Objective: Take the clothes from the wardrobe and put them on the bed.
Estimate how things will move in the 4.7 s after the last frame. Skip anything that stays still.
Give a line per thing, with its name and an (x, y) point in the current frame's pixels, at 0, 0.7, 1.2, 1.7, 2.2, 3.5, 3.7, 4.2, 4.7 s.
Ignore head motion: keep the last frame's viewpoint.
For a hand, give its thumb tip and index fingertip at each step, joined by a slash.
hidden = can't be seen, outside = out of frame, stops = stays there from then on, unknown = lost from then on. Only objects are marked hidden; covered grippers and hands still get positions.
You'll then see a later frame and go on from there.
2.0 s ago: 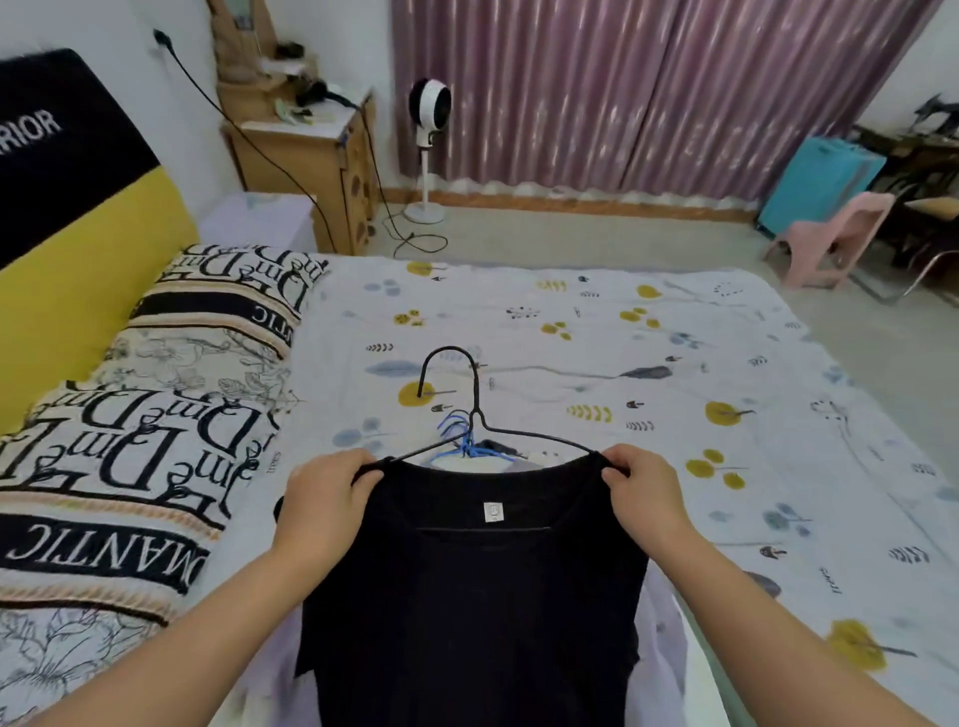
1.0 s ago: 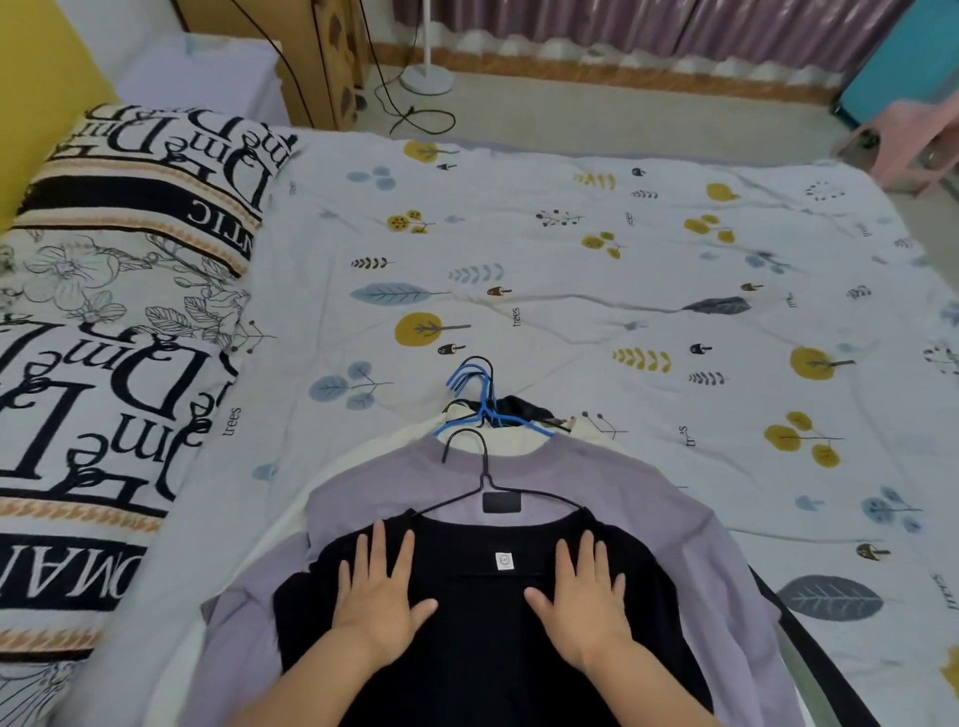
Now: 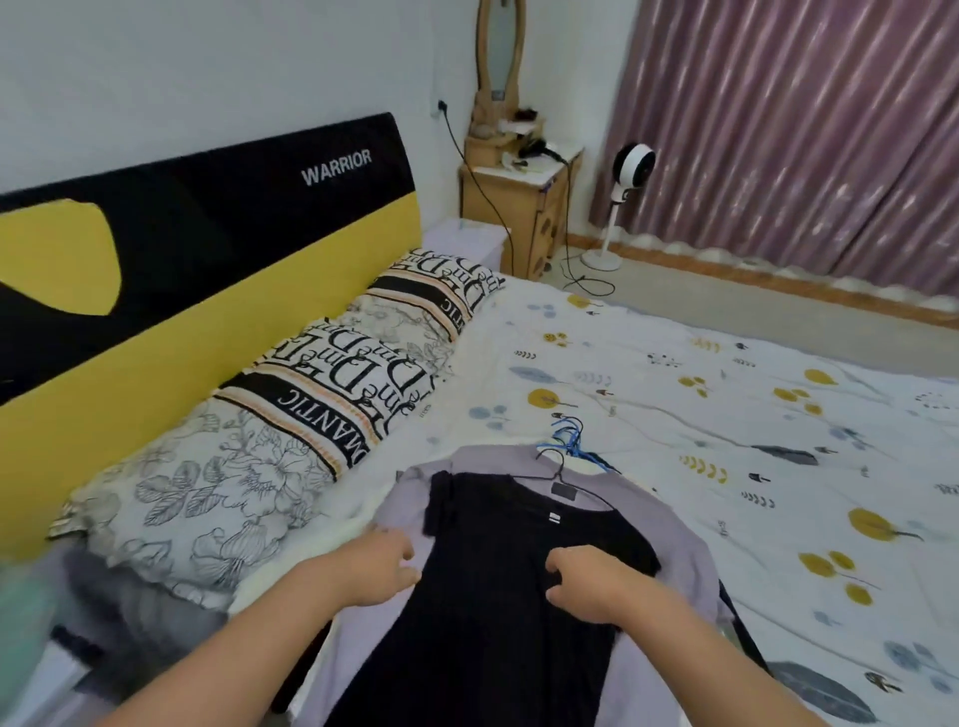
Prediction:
left hand: (422, 562)/(416, 542) outside unknown
right hand: (546, 584)/(543, 569) outside outside unknown

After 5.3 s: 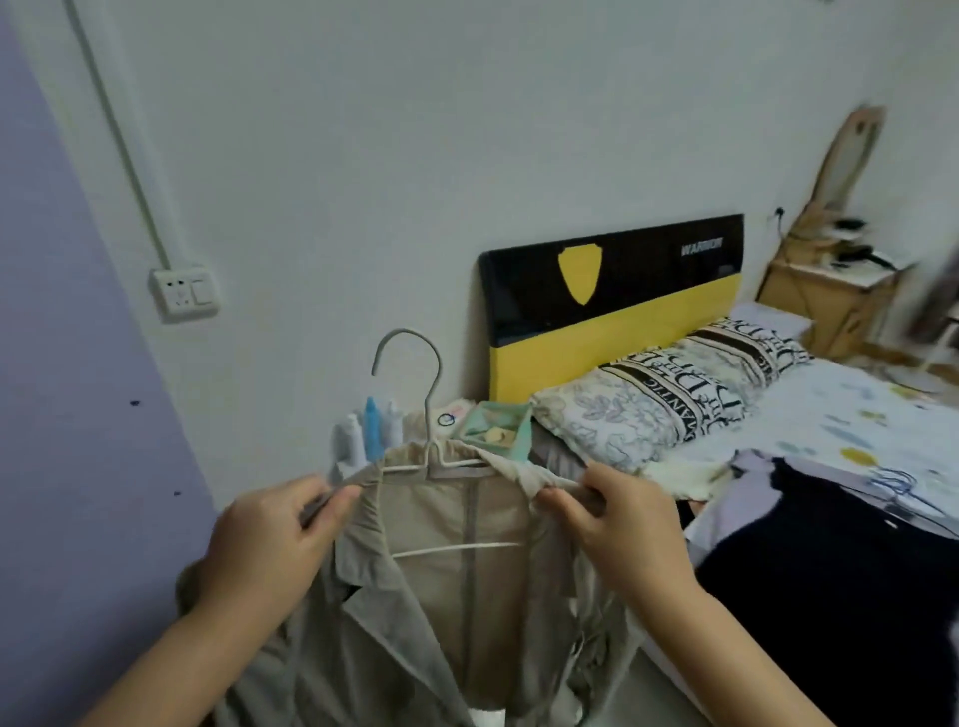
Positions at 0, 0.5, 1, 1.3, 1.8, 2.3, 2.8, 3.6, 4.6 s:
beige blazer on white hanger: (442, 667) (671, 672) outside outside outside outside outside outside outside
left hand: (355, 493)/(319, 518) (680, 483)/(637, 495) outside outside outside outside outside outside outside
right hand: (534, 488)/(596, 515) (889, 601)/(950, 662) outside unknown

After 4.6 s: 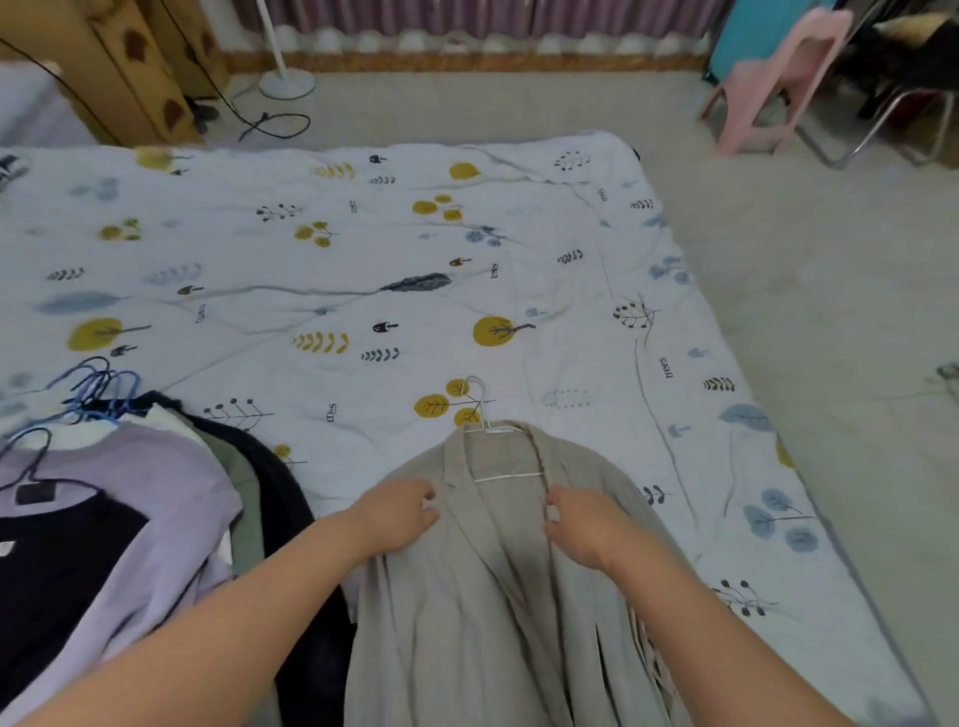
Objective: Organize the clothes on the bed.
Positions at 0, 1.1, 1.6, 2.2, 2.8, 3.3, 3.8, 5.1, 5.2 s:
black T-shirt on black hanger: (37, 585) (37, 585) (37, 585) (37, 585) (77, 670) outside outside hidden outside
left hand: (439, 501)/(433, 485) outside outside outside outside outside unknown
right hand: (549, 518)/(550, 502) outside outside (41, 535)/(74, 499) outside outside unknown

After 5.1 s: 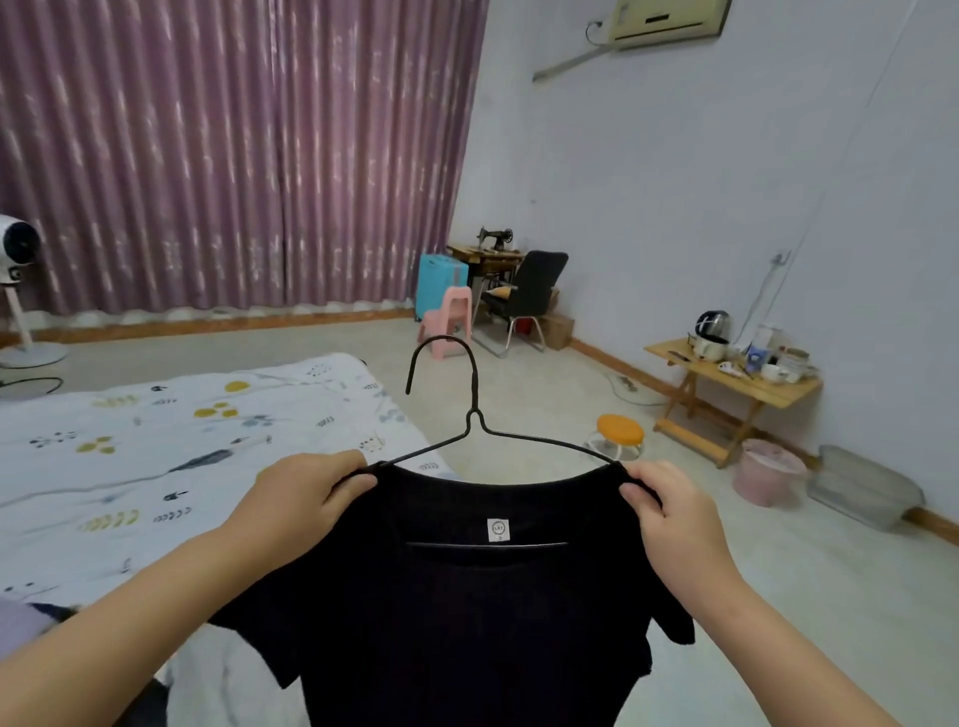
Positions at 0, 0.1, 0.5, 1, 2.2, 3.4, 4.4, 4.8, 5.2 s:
black T-shirt on black hanger: (472, 660) (485, 600) (547, 493) (599, 440) (422, 343) (331, 468) (316, 464) stops
left hand: (371, 470)/(353, 483) (392, 440)/(367, 455) (489, 385)/(473, 398) (546, 344)/(529, 354) (371, 266)/(360, 266) (349, 438)/(331, 444) (378, 423)/(367, 431) (444, 495)/(428, 508) (529, 561)/(515, 584)
right hand: (627, 486)/(608, 484) (625, 458)/(605, 457) (653, 388)/(636, 382) (663, 357)/(658, 360) (461, 272)/(453, 271) (344, 399)/(343, 388) (392, 405)/(385, 411) (441, 430)/(424, 435) (488, 474)/(466, 484)

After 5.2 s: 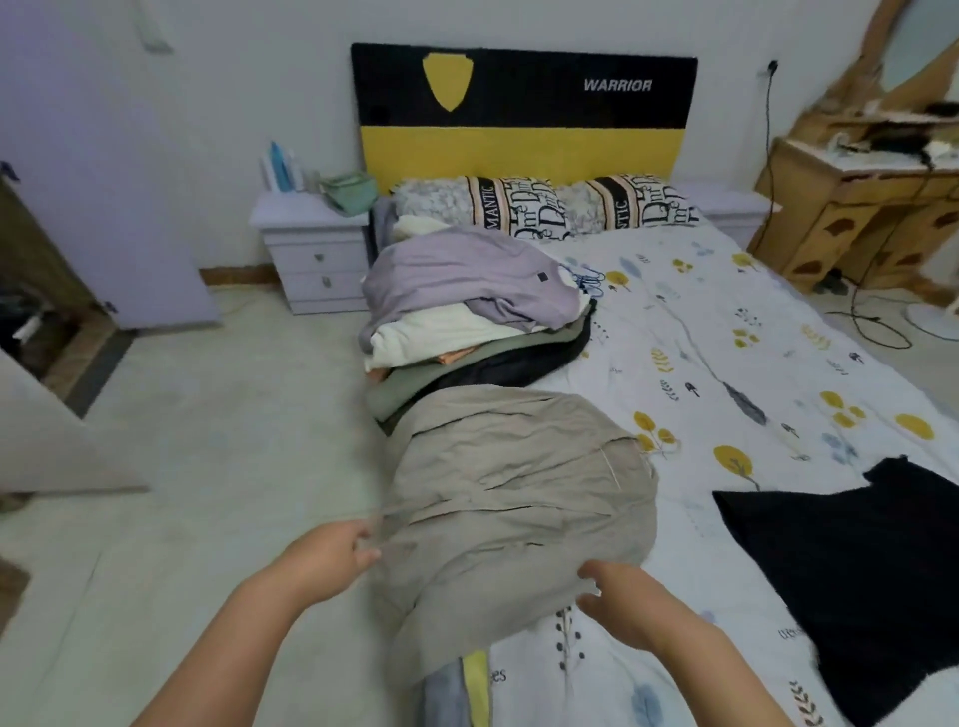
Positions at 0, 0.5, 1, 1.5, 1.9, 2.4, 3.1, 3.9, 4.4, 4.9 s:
lilac T-shirt on blue hanger: (465, 277) (465, 277) (465, 277) (465, 277) (465, 277) (465, 277) (465, 277) (482, 280) (445, 216) (392, 169)
left hand: (380, 540)/(376, 522) (287, 609)/(286, 587) (120, 492)/(134, 480) (219, 364)/(229, 360) (312, 281)/(318, 283) (352, 229)/(354, 234) (454, 252)/(460, 251) (474, 265)/(471, 269) (474, 160)/(483, 143) (431, 94)/(427, 100)
right hand: (573, 587)/(575, 558) (498, 594)/(502, 565) (265, 482)/(289, 470) (350, 378)/(367, 372) (415, 307)/(427, 312) (423, 257)/(435, 261) (535, 277)/(550, 280) (552, 265)/(550, 263) (508, 201)/(502, 193) (444, 138)/(440, 129)

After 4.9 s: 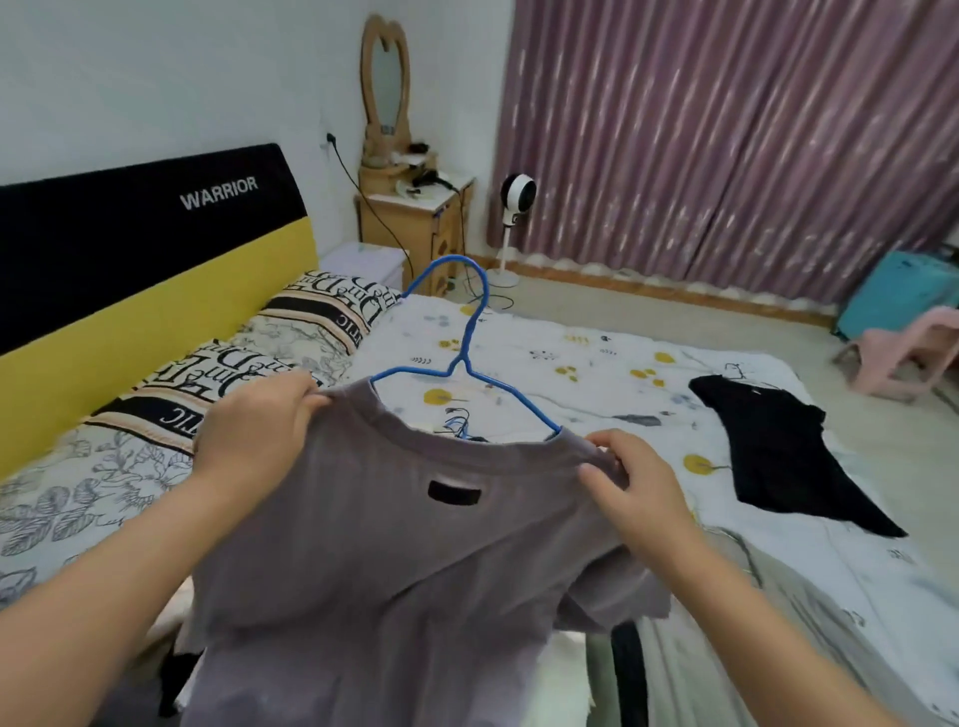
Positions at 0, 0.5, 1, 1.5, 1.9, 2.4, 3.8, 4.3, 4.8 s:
lilac T-shirt on blue hanger: (412, 607) outside outside outside outside outside outside stops
left hand: (315, 388)/(302, 404) (643, 453)/(611, 438) outside outside outside outside (843, 601)/(821, 589) (899, 639)/(876, 632) outside/(940, 690)
right hand: (579, 465)/(574, 458) outside outside outside unknown

